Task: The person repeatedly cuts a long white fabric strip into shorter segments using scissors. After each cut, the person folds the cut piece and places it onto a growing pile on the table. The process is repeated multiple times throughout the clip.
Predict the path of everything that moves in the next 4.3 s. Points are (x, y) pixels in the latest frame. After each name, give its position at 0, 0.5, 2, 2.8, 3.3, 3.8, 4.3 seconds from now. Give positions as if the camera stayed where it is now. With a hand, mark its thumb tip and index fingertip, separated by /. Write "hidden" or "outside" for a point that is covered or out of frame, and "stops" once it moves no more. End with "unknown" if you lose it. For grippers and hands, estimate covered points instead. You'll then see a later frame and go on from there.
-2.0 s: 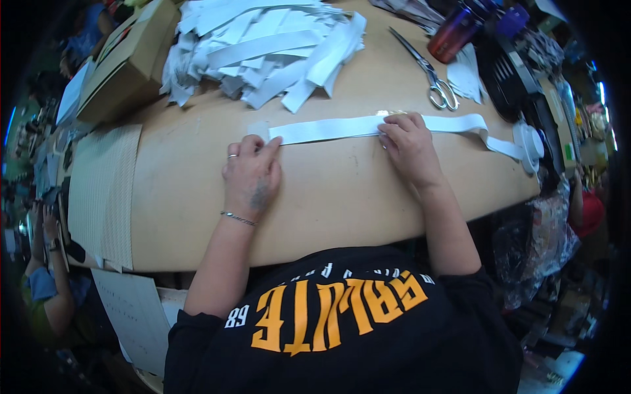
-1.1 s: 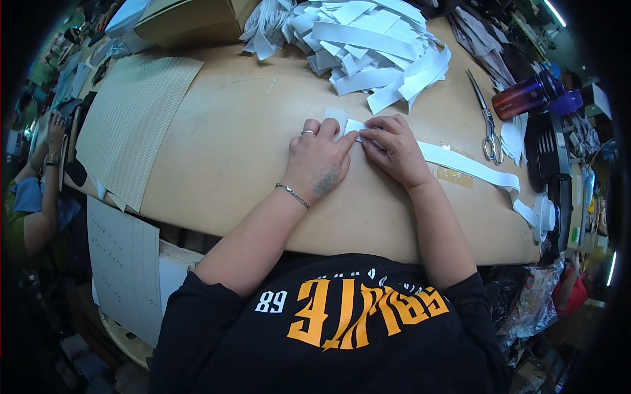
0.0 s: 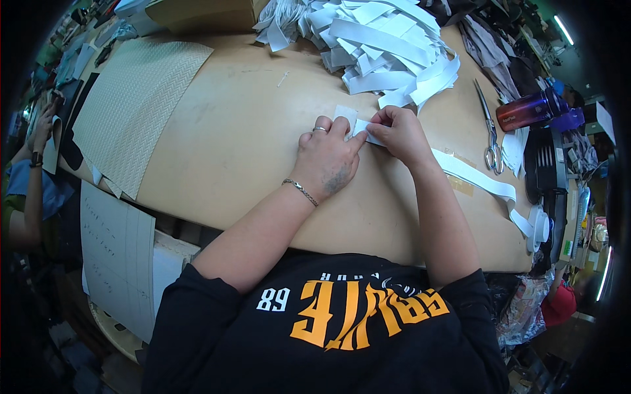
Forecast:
long white fabric strip: (450, 164) (449, 164) (463, 173) (462, 170) (463, 172) (464, 171) (458, 169)
left hand: (349, 154)/(362, 137) (349, 150)/(362, 134) (331, 142)/(347, 129) (329, 140)/(344, 127) (356, 147)/(365, 134) (399, 156)/(402, 147) (407, 154)/(414, 142)
right hand: (368, 128)/(374, 126) (366, 131)/(372, 122) (410, 159)/(404, 150) (409, 157)/(404, 152) (411, 159)/(403, 150) (409, 159)/(404, 151) (455, 180)/(456, 172)

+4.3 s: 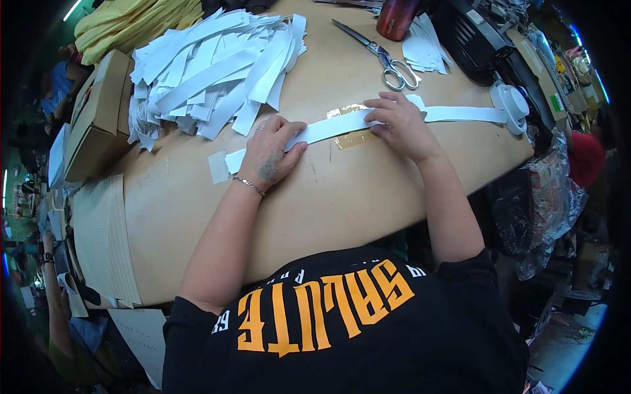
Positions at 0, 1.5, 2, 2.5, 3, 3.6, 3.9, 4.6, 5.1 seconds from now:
large steel scissors: (380, 53) (397, 190) (394, 220) (376, 196) (371, 184) (371, 177) (371, 176) (412, 106) (369, 52)
long white fabric strip: (363, 118) (376, 114) (375, 115) (378, 114) (377, 115) (375, 116) (379, 115) (434, 113) (434, 113)
left hand: (300, 144)/(299, 129) (303, 143)/(312, 130) (305, 143)/(312, 130) (302, 142)/(310, 129) (304, 143)/(311, 130) (300, 146)/(308, 132) (300, 145)/(307, 129) stops
right hand: (371, 129)/(367, 121) (417, 216)/(421, 227) (429, 244)/(412, 268) (396, 208)/(393, 240) (385, 193)/(383, 228) (372, 201)/(381, 230) (366, 203)/(376, 229) (404, 136)/(413, 154) (362, 89)/(361, 80)

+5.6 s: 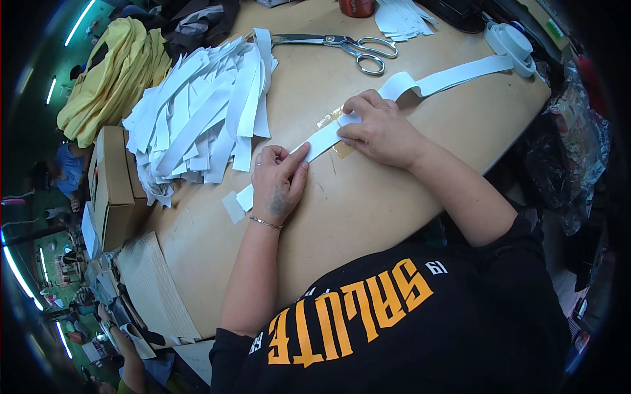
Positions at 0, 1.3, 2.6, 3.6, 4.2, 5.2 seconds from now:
long white fabric strip: (419, 89) (421, 88) (361, 137) (406, 148) (424, 174) (385, 179)
short white fabric segment: (304, 152) (263, 151) hidden hidden hidden hidden
left hand: (302, 165)/(304, 147) (257, 157)/(253, 159) (208, 256)/(206, 260) (272, 243)/(266, 245) (279, 252)/(273, 252) (272, 208)/(287, 206)
right hand: (348, 142)/(348, 137) (358, 129)/(346, 104) (455, 83)/(444, 70) (512, 84)/(503, 68) (294, 252)/(291, 238) (311, 201)/(313, 190)

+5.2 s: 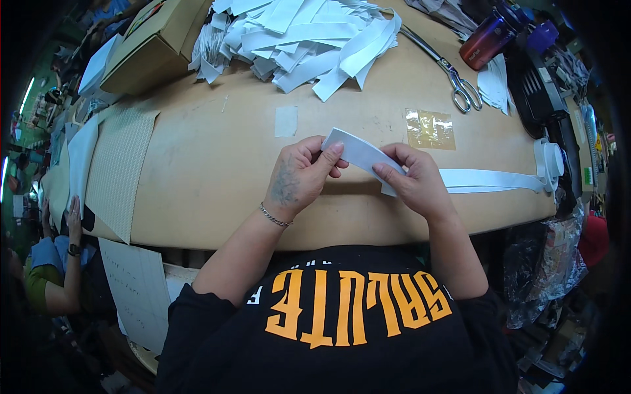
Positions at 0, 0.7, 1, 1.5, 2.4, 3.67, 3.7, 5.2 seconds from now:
long white fabric strip: (454, 179) (388, 149) (387, 147) (385, 151) (451, 172) (424, 133) (424, 132) (397, 123)
left hand: (340, 143)/(346, 153) (300, 139)/(299, 132) (302, 138)/(299, 135) (299, 137)/(297, 134) (289, 132)/(294, 125) (292, 137)/(300, 128) (293, 137)/(300, 128) (298, 134)/(298, 126)
right hand: (374, 161)/(373, 155) (328, 118)/(332, 116) (329, 118)/(334, 117) (323, 118)/(331, 116) (319, 134)/(322, 106) (407, 140)/(409, 131) (409, 139)/(410, 131) (324, 130)/(320, 119)

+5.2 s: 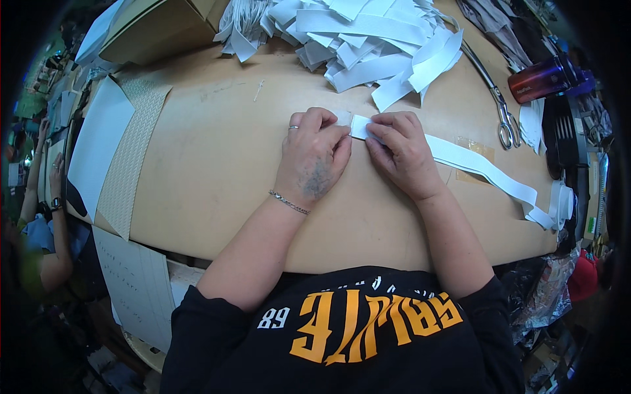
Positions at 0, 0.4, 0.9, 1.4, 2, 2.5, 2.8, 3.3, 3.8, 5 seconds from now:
long white fabric strip: (454, 155) (455, 154) (454, 151) (456, 151) (457, 154) (477, 164) (479, 161) (488, 162) (486, 161) (479, 160)
left hand: (343, 141)/(345, 131) (347, 145)/(347, 140) (347, 146)/(345, 133) (348, 144)/(346, 140) (348, 142)/(349, 136) (336, 136)/(337, 128) (333, 135)/(335, 128) (329, 134)/(334, 126) (341, 135)/(351, 121) (430, 150)/(439, 136)
right hand: (372, 141)/(371, 129) (371, 141)/(369, 131) (372, 146)/(371, 136) (370, 145)/(366, 134) (365, 145)/(361, 134) (455, 163)/(457, 153) (461, 163)/(463, 154) (435, 171)/(434, 151) (431, 170)/(427, 150) (494, 124)/(498, 119)

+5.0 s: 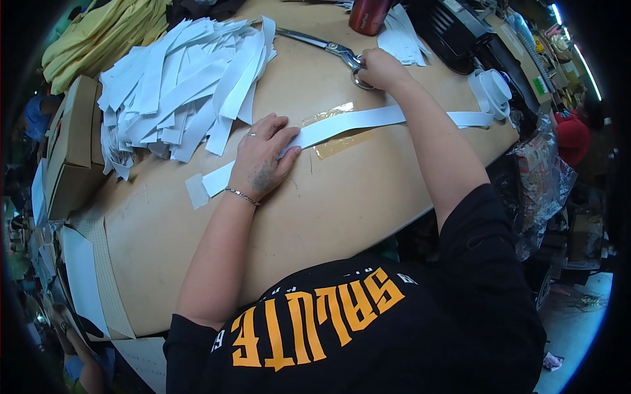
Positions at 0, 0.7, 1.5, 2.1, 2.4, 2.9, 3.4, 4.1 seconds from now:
large steel scissors: (339, 51) (385, 225) (353, 194) (350, 191) (352, 192) (418, 144) (348, 53) (348, 53)
long white fabric strip: (357, 119) (359, 119) (362, 118) (360, 119) (359, 118) (415, 110) stops
right hand: (361, 73)/(365, 65) (410, 254)/(409, 263) (364, 210)/(374, 238) (352, 216)/(370, 240) (348, 219)/(367, 240) (410, 171)/(416, 189) (349, 97)/(342, 86) (320, 142)/(316, 126)

